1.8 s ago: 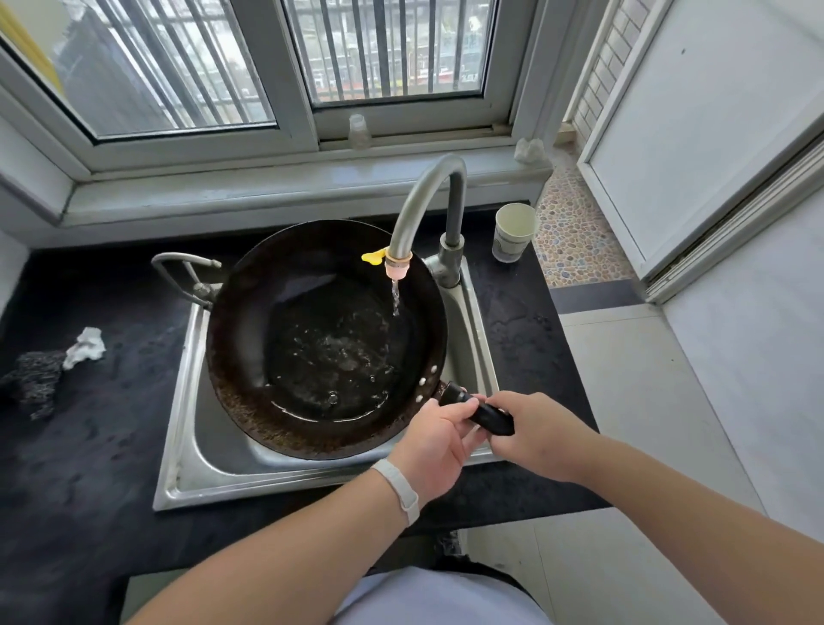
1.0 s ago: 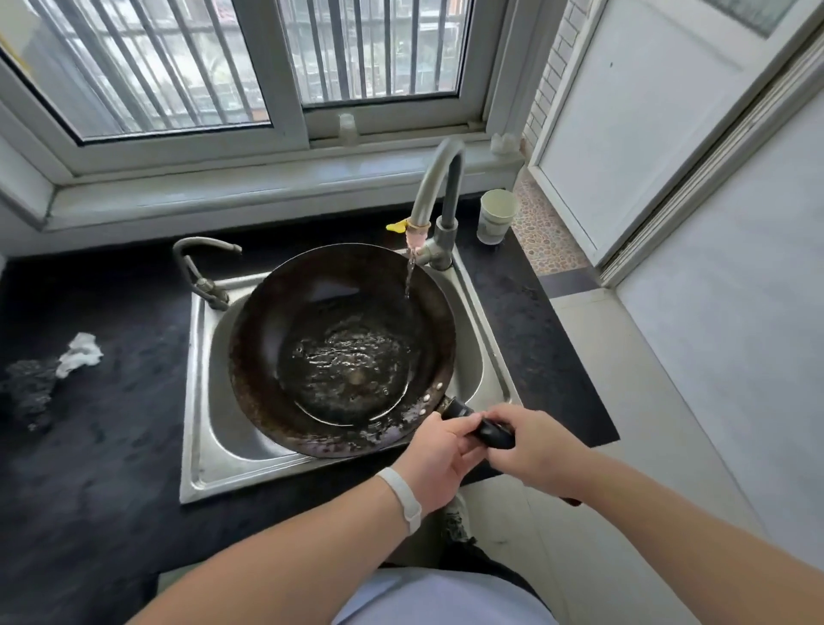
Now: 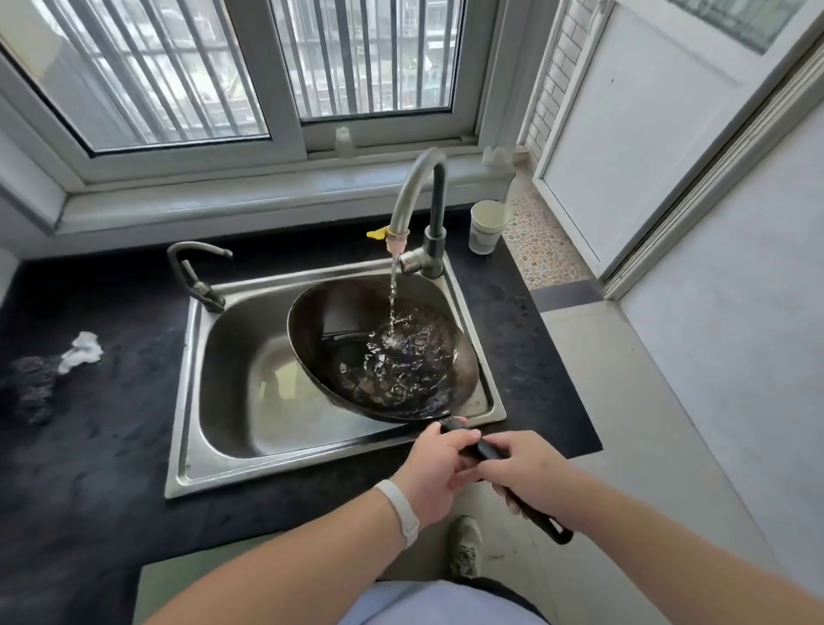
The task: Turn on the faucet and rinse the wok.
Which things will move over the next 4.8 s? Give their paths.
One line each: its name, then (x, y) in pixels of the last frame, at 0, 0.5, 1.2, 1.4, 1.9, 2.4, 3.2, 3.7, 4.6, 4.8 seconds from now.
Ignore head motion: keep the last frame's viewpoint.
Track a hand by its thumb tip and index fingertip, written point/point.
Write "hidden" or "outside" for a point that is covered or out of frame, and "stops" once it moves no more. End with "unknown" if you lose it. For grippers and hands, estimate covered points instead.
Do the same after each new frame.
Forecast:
black wok with long handle: (381, 349) (376, 355) (362, 365) (361, 367) (344, 363) (341, 343) (352, 347) (344, 330) (342, 290) (346, 282)
left hand: (477, 439)/(472, 428) (471, 434)/(464, 428) (466, 421)/(458, 423) (468, 422)/(463, 424) (448, 417)/(457, 415) (439, 404)/(442, 405) (443, 392)/(443, 384) (426, 372)/(425, 364) (423, 330)/(425, 324) (424, 322)/(426, 316)
right hand: (486, 470)/(477, 476) (477, 464)/(470, 471) (472, 452)/(458, 441) (477, 454)/(475, 438) (473, 452)/(461, 432) (462, 446)/(454, 425) (474, 430)/(450, 407) (461, 409)/(435, 386) (455, 361)/(434, 349) (456, 351)/(436, 341)

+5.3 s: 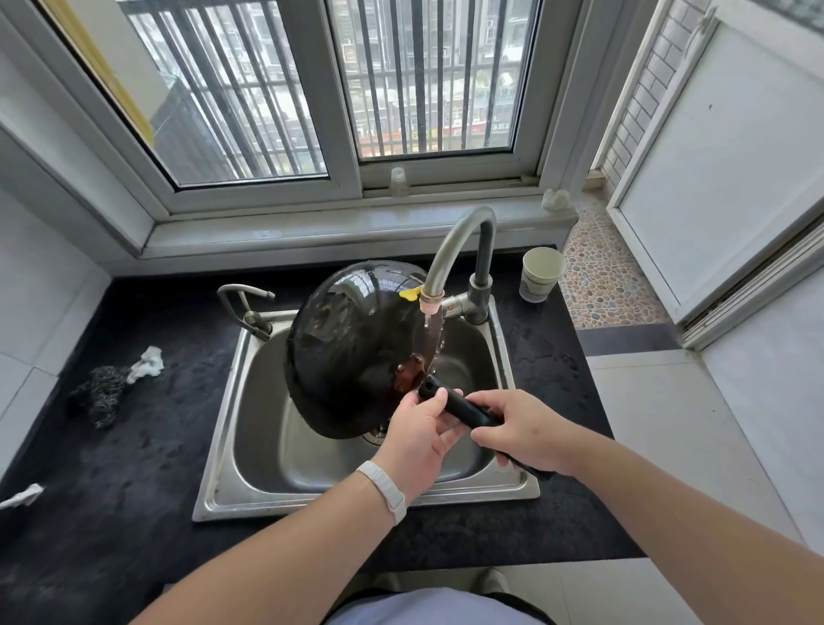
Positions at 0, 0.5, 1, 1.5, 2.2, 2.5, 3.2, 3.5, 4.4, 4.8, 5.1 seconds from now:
black wok with long handle: (364, 348) (356, 395) (391, 414) (413, 395) (417, 410) (418, 428) (445, 428) (441, 428) (406, 392) (426, 375) (430, 369)
left hand: (444, 394)/(446, 386) (440, 441)/(446, 434) (466, 469)/(473, 460) (489, 459)/(491, 451) (487, 486)/(489, 473) (482, 518)/(486, 504) (493, 540)/(499, 526) (495, 542)/(501, 526) (491, 463)/(478, 449) (518, 446)/(496, 441) (517, 437)/(498, 430)
right hand: (476, 431)/(454, 414) (470, 482)/(447, 462) (491, 517)/(471, 492) (506, 518)/(487, 497) (499, 546)/(481, 516) (489, 590)/(467, 568) (487, 622)/(460, 591) (490, 624)/(466, 584) (483, 510)/(474, 498) (510, 496)/(500, 470) (517, 474)/(514, 447)

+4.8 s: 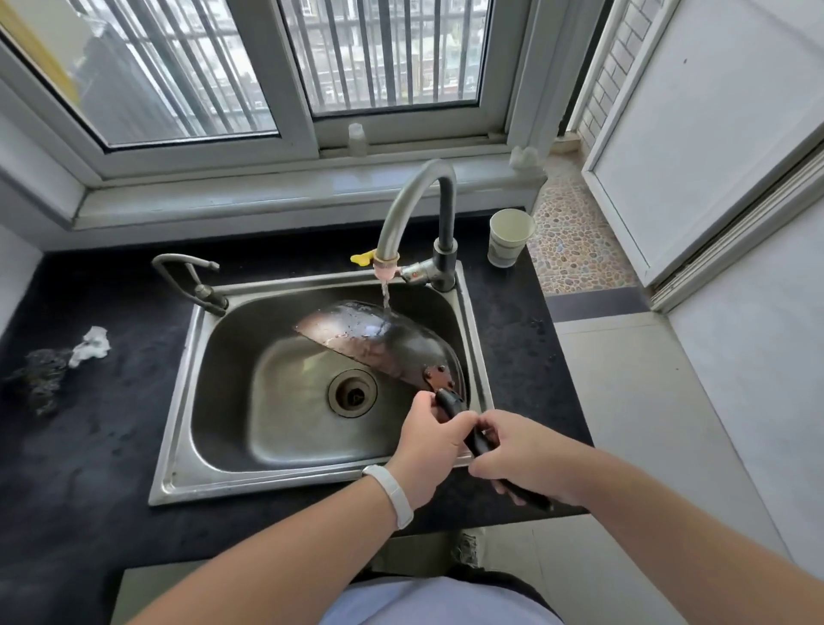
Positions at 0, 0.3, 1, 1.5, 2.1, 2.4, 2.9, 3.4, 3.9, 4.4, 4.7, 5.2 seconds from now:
black wok with long handle: (384, 345) (389, 339) (392, 333) (400, 337) (393, 345) (404, 344) (390, 351) (377, 339) (343, 328) (310, 340) (296, 320) (280, 328)
left hand: (479, 414)/(457, 409) (480, 405)/(461, 399) (486, 398)/(475, 394) (493, 405)/(472, 399) (498, 435)/(478, 421) (504, 441)/(483, 427) (493, 436)/(474, 422) (471, 399)/(452, 395) (436, 384)/(438, 374) (427, 395)/(420, 385) (407, 387)/(397, 378) (399, 404)/(391, 384)
right hand: (469, 464)/(459, 439) (477, 442)/(475, 415) (498, 443)/(489, 412) (499, 451)/(493, 426) (503, 492)/(496, 455) (510, 502)/(503, 464) (502, 491)/(493, 457) (478, 445)/(469, 418) (445, 422)/(429, 394) (428, 430)/(424, 408) (407, 432)/(389, 417) (399, 449)/(385, 425)

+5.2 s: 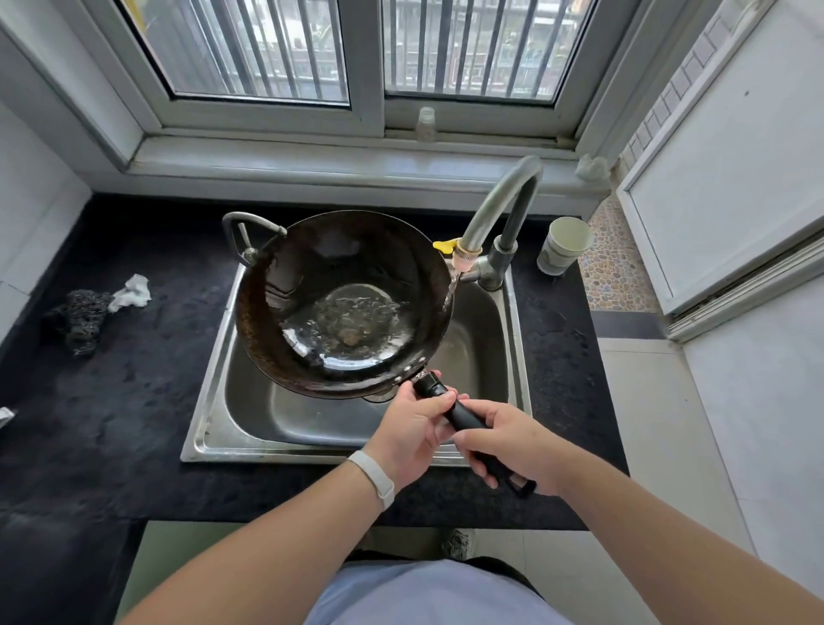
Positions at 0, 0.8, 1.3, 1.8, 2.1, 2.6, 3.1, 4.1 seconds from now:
black wok with long handle: (345, 304) (347, 309) (341, 299) (339, 319) (348, 328) (368, 320) (374, 329) (358, 308)
left hand: (454, 397)/(446, 376) (436, 400)/(432, 384) (434, 407)/(437, 400) (427, 304)/(432, 301) (451, 260)/(448, 257) (452, 217)/(471, 260) (471, 214)/(480, 253) (391, 378)/(401, 386)
right hand: (455, 442)/(439, 416) (432, 445)/(426, 432) (448, 449)/(426, 428) (458, 456)/(442, 436) (459, 446)/(442, 431) (468, 434)/(462, 419) (466, 443)/(461, 429) (460, 459)/(449, 444)

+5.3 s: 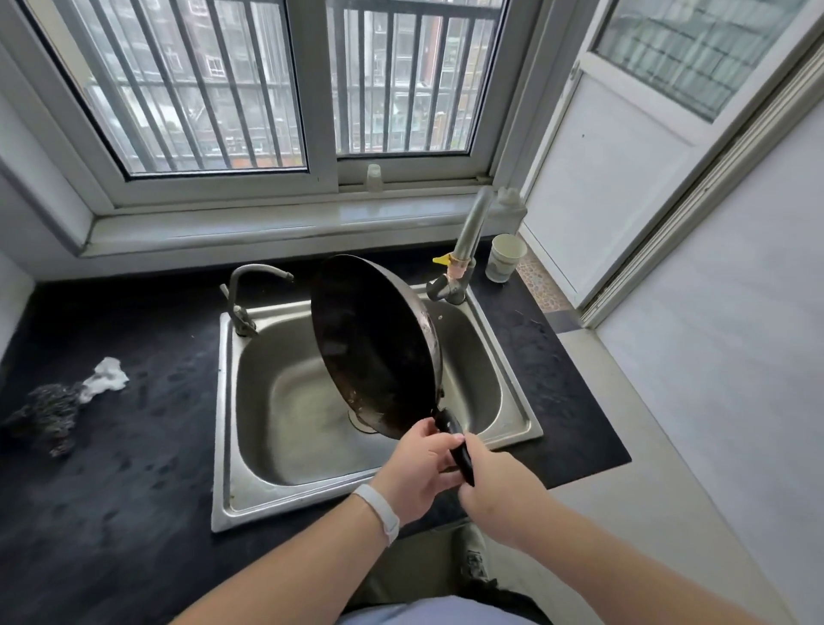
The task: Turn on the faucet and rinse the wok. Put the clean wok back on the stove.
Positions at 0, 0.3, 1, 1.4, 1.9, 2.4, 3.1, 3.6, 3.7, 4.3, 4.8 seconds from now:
black wok with long handle: (376, 345) (385, 350) (405, 374) (442, 478) outside hidden hidden hidden hidden hidden hidden
left hand: (461, 443)/(442, 422) (472, 455)/(472, 436) (506, 452)/(486, 440) (565, 509)/(553, 483) outside unknown
right hand: (466, 479)/(457, 451) (474, 491)/(468, 460) (542, 501)/(518, 495) (623, 575)/(597, 562) outside unknown

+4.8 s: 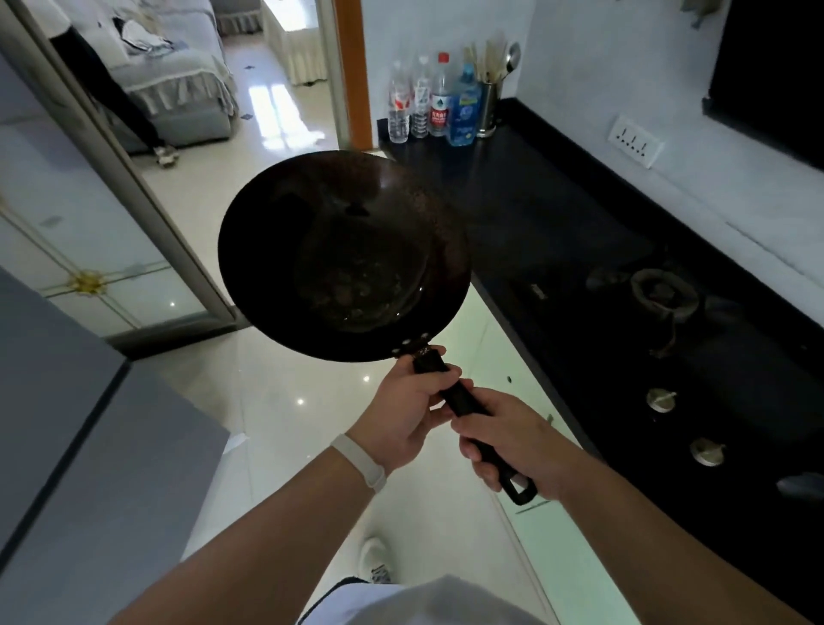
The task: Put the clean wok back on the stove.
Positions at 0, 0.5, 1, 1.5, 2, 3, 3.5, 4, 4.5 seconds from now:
black wok with long handle: (345, 256) (328, 178) (392, 130) (468, 117) (502, 110) (553, 131) (560, 141) (556, 144) (556, 147)
left hand: (457, 378)/(451, 353) (409, 280)/(409, 265) (446, 212)/(446, 205) (496, 194)/(498, 189) (499, 177)/(506, 177) (510, 185)/(521, 188) (515, 194)/(525, 192) (509, 187)/(521, 192) (476, 169)/(487, 170)
right hand: (451, 423)/(446, 423) (395, 307)/(392, 312) (437, 227)/(432, 229) (483, 201)/(479, 209) (477, 180)/(475, 183) (488, 183)/(488, 184) (493, 191)/(491, 193) (497, 190)/(491, 195) (474, 176)/(502, 177)

